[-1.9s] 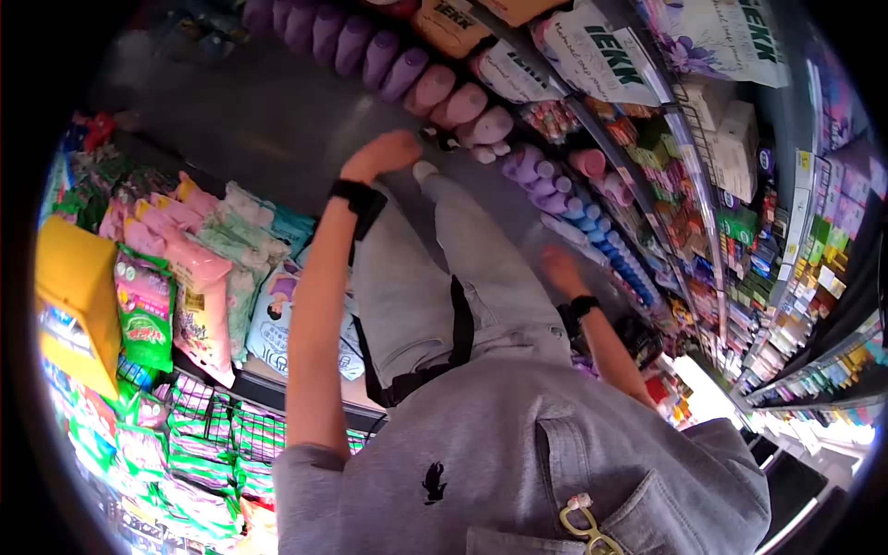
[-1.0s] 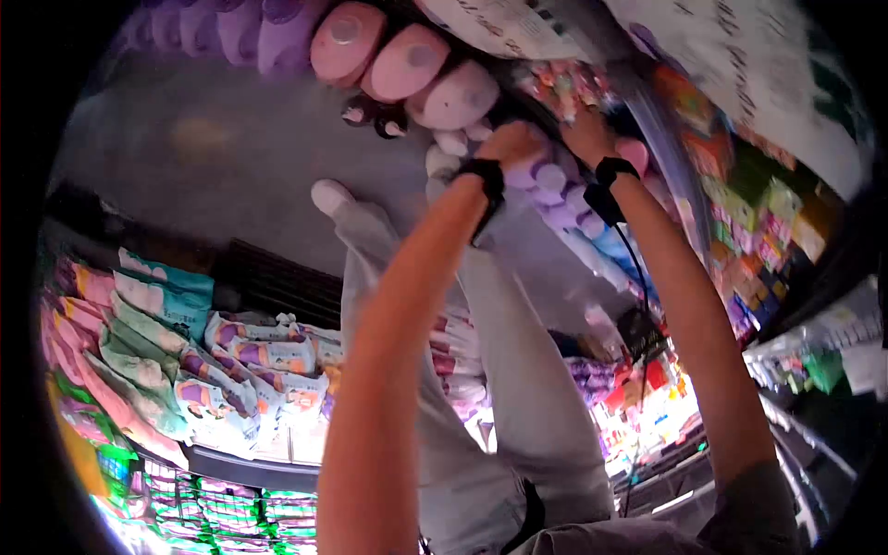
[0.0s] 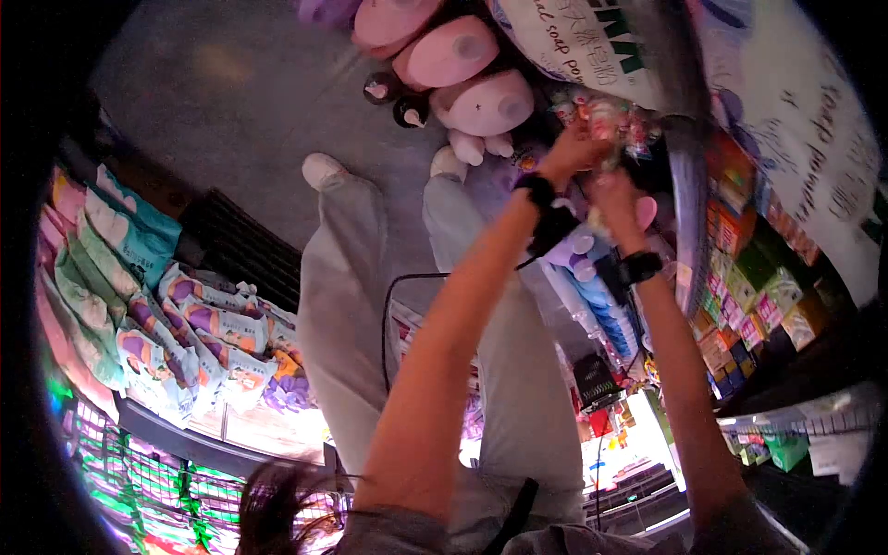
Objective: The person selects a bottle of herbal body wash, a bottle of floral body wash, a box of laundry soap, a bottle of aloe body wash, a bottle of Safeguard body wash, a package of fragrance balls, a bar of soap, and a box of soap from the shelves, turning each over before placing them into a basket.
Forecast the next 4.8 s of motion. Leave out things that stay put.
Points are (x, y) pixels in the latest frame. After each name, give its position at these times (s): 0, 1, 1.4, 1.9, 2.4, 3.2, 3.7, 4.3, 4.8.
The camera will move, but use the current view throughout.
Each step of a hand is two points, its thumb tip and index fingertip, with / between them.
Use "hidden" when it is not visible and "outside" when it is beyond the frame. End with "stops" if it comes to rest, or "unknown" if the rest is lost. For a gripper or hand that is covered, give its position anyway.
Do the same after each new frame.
clear pack of colorful fragrance balls: (605, 164) outside hidden hidden outside outside (641, 553) (609, 552) (613, 530)
left hand: (611, 141)/(609, 135) outside unknown
right hand: (586, 181)/(595, 175) outside outside outside outside outside/(607, 553) (630, 545)/(631, 536) (597, 547)/(607, 542) (606, 525)/(608, 519)

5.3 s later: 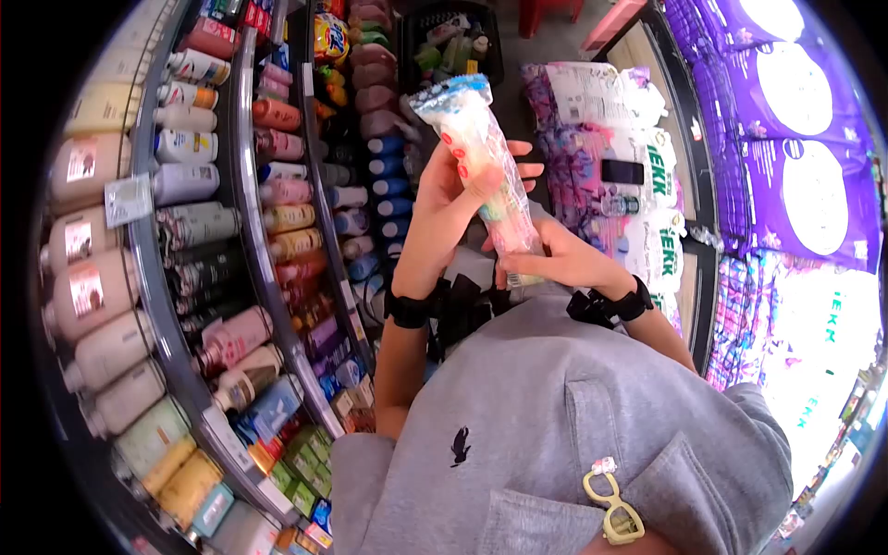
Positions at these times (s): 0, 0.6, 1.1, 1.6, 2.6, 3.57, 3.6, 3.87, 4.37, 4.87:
clear pack of colorful fragrance balls: (488, 178) outside outside (443, 27) (433, 33) hidden hidden hidden hidden hidden
left hand: (497, 164)/(494, 122) outside (425, 10)/(427, 16) (449, 32)/(445, 39) (474, 115)/(471, 124) (521, 300)/(526, 302) (523, 299)/(529, 300) (565, 285)/(567, 284) (586, 315)/(588, 313) (584, 402)/(580, 399)
right hand: (505, 262)/(496, 254) outside/(458, 8) (448, 7)/(438, 23) (447, 51)/(450, 52) (506, 47)/(506, 48) (407, 132)/(410, 130) (396, 139)/(401, 136) (376, 197)/(380, 191) (457, 367)/(452, 368) (463, 329)/(458, 321)

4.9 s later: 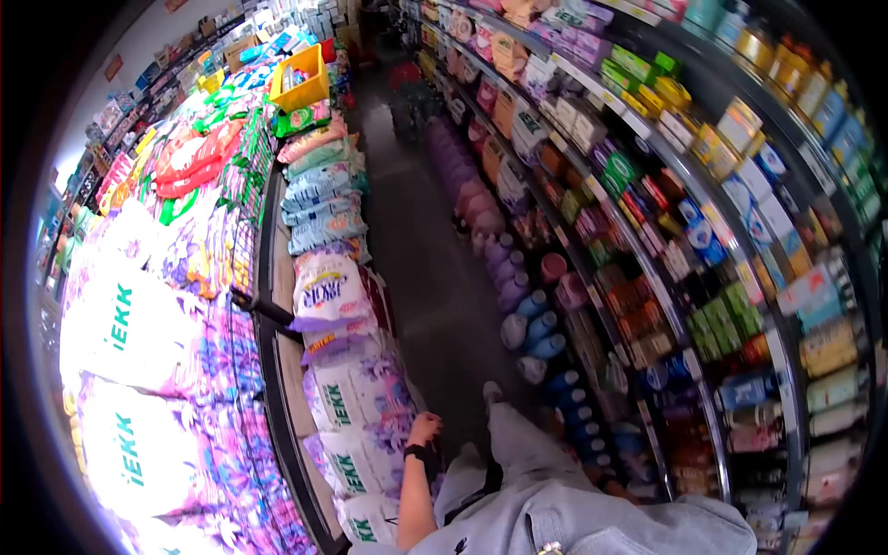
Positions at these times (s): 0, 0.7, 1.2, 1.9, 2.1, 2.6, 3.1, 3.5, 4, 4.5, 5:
left hand: (438, 420)/(441, 418) (388, 256)/(389, 261) (368, 170)/(369, 175) (374, 108)/(374, 113) (360, 110)/(358, 115) (411, 54)/(411, 56) (404, 62)/(406, 66) (398, 56)/(405, 61) (396, 64)/(408, 59) (408, 67)/(419, 65) (416, 58)/(421, 58)
right hand: (575, 464)/(577, 464) (507, 242)/(511, 244) (480, 244)/(483, 248) (434, 101)/(437, 104) (425, 85)/(429, 87) (431, 68)/(434, 69) (433, 40)/(441, 35) (412, 74)/(424, 74) (389, 90)/(398, 92) (403, 42)/(411, 38) (400, 41)/(407, 37)

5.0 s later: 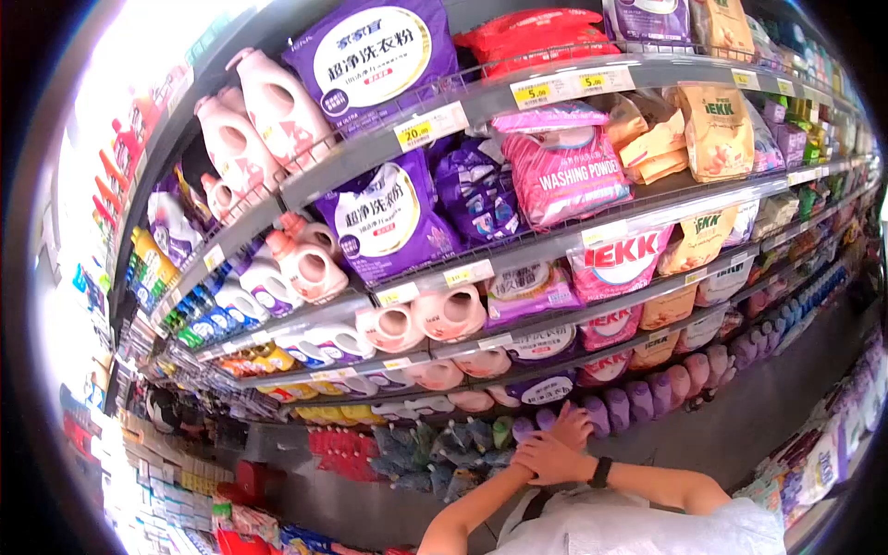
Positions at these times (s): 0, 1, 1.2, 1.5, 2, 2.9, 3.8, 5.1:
left hand: (581, 441)/(589, 428) (550, 512)/(563, 505) (558, 517)/(573, 509) (589, 512)/(602, 499) (676, 475)/(679, 467) (735, 333)/(734, 337) (796, 324)/(799, 326) (817, 73)/(796, 48)
right hand: (529, 482)/(513, 460) (488, 503)/(486, 497) (509, 480)/(510, 480) (559, 457)/(562, 456) (645, 441)/(637, 437) (727, 375)/(736, 363) (812, 336)/(817, 325) (821, 75)/(818, 62)

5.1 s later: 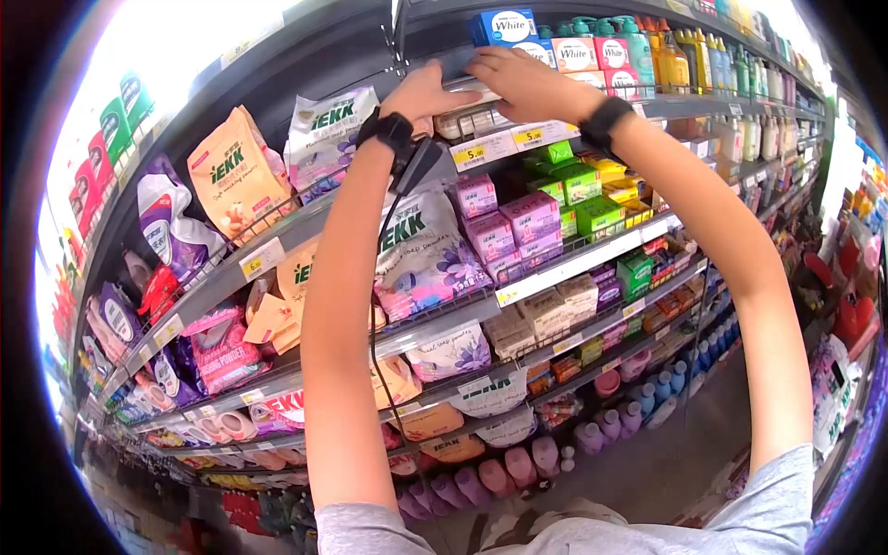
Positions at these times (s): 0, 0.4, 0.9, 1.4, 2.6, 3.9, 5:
White soap box with peach label: (468, 90) (463, 90) (489, 128) (590, 437) (784, 401) (835, 292) (843, 236)
left hand: (479, 99)/(440, 76) (485, 99)/(461, 86) (508, 154)/(473, 102) (589, 466)/(575, 407) (791, 382)/(787, 377) (843, 277)/(845, 263) (844, 220)/(842, 216)
right hand: (500, 93)/(479, 72) (480, 102)/(473, 80) (511, 147)/(500, 92) (596, 459)/(620, 412) (811, 389)/(791, 394) (845, 279)/(840, 279) (850, 222)/(852, 224)

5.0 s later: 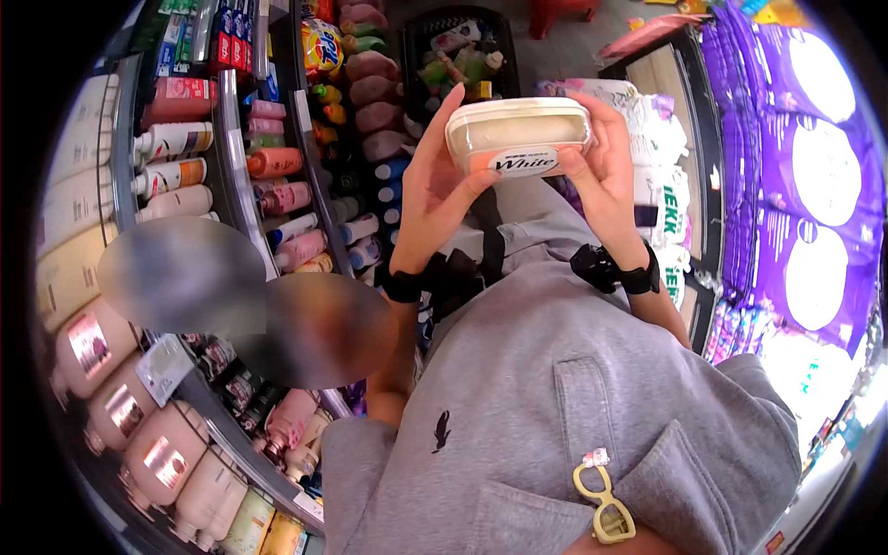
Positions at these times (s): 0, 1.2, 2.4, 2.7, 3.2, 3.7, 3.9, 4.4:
White soap box with peach label: (519, 137) (458, 93) (443, 66) (443, 66) (443, 66) (443, 66) hidden hidden
left hand: (504, 174)/(459, 89) (437, 48)/(436, 54) (455, 59)/(448, 60) (479, 78)/(474, 80) (472, 96)/(471, 94) (536, 309)/(535, 309) (564, 315)/(565, 314) (507, 328)/(501, 324)
right hand: (563, 150)/(577, 93) (443, 50)/(450, 63) (469, 55)/(466, 55) (524, 70)/(523, 73) (554, 67)/(553, 67) (530, 84)/(532, 84) (506, 83)/(508, 81) (449, 202)/(446, 198)

